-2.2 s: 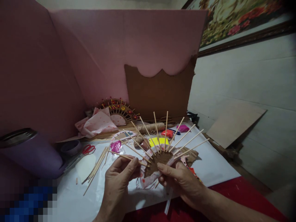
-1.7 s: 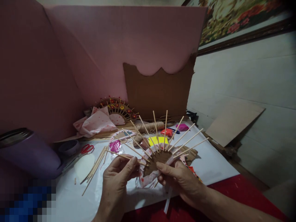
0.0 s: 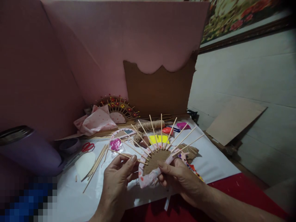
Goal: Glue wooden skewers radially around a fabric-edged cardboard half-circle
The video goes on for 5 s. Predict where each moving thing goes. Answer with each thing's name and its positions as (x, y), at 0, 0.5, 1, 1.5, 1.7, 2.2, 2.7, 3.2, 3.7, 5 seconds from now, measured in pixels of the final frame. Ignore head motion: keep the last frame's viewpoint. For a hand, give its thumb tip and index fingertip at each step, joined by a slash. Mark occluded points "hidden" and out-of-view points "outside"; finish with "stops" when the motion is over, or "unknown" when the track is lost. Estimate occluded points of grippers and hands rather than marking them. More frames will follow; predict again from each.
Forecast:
fabric-edged cardboard half-circle with skewers: (156, 162) (156, 161) (156, 161) (156, 161) (156, 161) (157, 161) (157, 161) (157, 161) (159, 158) (162, 153)
wooden skewer: (129, 157) (129, 157) (129, 157) (129, 157) (128, 157) (126, 158) (128, 157) (127, 158) (135, 152) (138, 141)
left hand: (138, 156)/(133, 161) (137, 156)/(133, 161) (136, 156)/(132, 161) (137, 156)/(133, 161) (137, 157)/(133, 161) (135, 157)/(134, 163) (136, 158)/(134, 161) (137, 158)/(134, 162) (135, 153)/(138, 157) (150, 164)/(153, 166)
right hand: (158, 163)/(159, 167) (158, 162)/(159, 168) (159, 162)/(159, 170) (158, 161)/(160, 169) (158, 162)/(159, 168) (158, 162)/(160, 173) (158, 161)/(159, 169) (159, 162)/(159, 169) (160, 157)/(164, 170) (163, 156)/(163, 168)

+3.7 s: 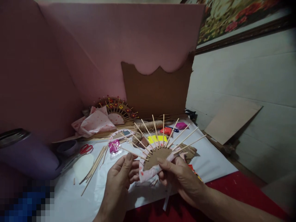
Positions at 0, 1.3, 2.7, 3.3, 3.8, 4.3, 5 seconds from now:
fabric-edged cardboard half-circle with skewers: (157, 158) (160, 154) (136, 141) (148, 150) (148, 152) stops
floral-patterned hot glue gun: (189, 167) (189, 167) hidden (163, 166) (158, 161) stops
wooden skewer: (133, 154) (137, 142) (109, 134) (125, 135) (129, 137) stops
left hand: (133, 154)/(136, 158) (148, 165)/(151, 167) (128, 153)/(129, 152) (137, 159)/(140, 161) (140, 161)/(143, 163) (141, 161)/(143, 165) (142, 163)/(144, 165)

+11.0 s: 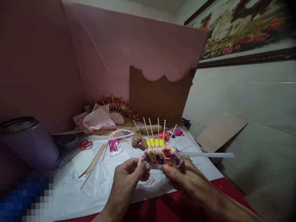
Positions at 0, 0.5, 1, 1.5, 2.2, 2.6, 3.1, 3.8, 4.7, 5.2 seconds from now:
fabric-edged cardboard half-circle with skewers: (154, 154) (155, 154) (155, 154) (155, 154) (155, 154) (154, 154) (154, 155) (139, 140) (156, 144) (169, 146)
floral-patterned hot glue gun: (165, 158) (165, 159) (167, 157) (167, 155) (167, 155) (168, 155) (177, 152) (176, 168) (171, 173) (171, 173)
wooden skewer: (141, 135) (141, 135) (141, 136) (141, 135) (142, 135) (142, 135) (140, 136) (119, 129) (133, 132) (148, 137)
left hand: (148, 162)/(149, 165) (148, 162)/(150, 165) (147, 162)/(149, 167) (148, 161)/(150, 164) (148, 161)/(150, 165) (148, 161)/(150, 165) (146, 160)/(148, 164) (131, 149)/(130, 150) (143, 157)/(147, 157) (106, 150)/(105, 153)
right hand: (165, 167)/(164, 179) (165, 167)/(163, 178) (167, 165)/(168, 182) (167, 163)/(172, 180) (168, 164)/(168, 177) (168, 164)/(167, 176) (175, 160)/(174, 174) (187, 176)/(181, 169) (159, 145)/(159, 152) (171, 147)/(174, 154)

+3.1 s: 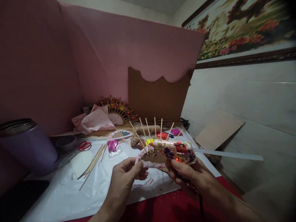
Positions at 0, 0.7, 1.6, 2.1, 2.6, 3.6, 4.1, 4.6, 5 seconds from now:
fabric-edged cardboard half-circle with skewers: (153, 155) (138, 141) (154, 144) (167, 146) (169, 145) (167, 151) (164, 155) stops
floral-patterned hot glue gun: (175, 152) (174, 168) (170, 173) (170, 173) (170, 173) (170, 173) (170, 173) hidden hidden
wooden skewer: (138, 137) (117, 130) (132, 133) (146, 138) (146, 135) (146, 144) (142, 149) stops
wooden skewer: hidden hidden hidden hidden (101, 141) (128, 151) (136, 157) stops
left hand: (144, 161)/(146, 165) (130, 150)/(129, 150) (142, 158)/(145, 157) (105, 151)/(104, 154) (103, 149)/(102, 153) (140, 151)/(138, 152) (145, 155)/(142, 156) stops
right hand: (173, 160)/(172, 174) (186, 176)/(179, 169) (157, 145)/(158, 153) (169, 148)/(172, 154) (173, 146)/(176, 154) (169, 150)/(170, 163) (165, 154)/(166, 169) (165, 154)/(166, 171) (165, 155)/(166, 173)

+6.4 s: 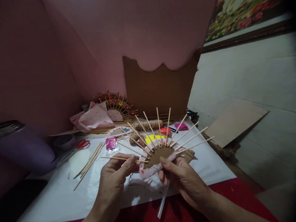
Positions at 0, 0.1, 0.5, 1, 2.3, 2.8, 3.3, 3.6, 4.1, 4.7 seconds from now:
wooden skewer: (125, 160) (125, 159) (125, 159) (124, 161) (124, 160) (124, 161) (124, 161) (124, 158) (127, 157) (129, 170)
left hand: (135, 158)/(134, 159) (135, 158)/(134, 159) (135, 156)/(135, 157) (140, 158)/(140, 163) (138, 158)/(142, 165) (143, 162)/(142, 167) (141, 161)/(142, 167) (141, 159)/(141, 167) (138, 155)/(144, 163) (134, 159)/(135, 176)
right hand: (161, 157)/(163, 175) (161, 157)/(163, 175) (160, 156)/(162, 175) (159, 158)/(161, 175) (159, 159)/(160, 179) (158, 159)/(160, 180) (158, 158)/(159, 179) (159, 158)/(159, 175) (161, 155)/(160, 169) (164, 152)/(162, 164)

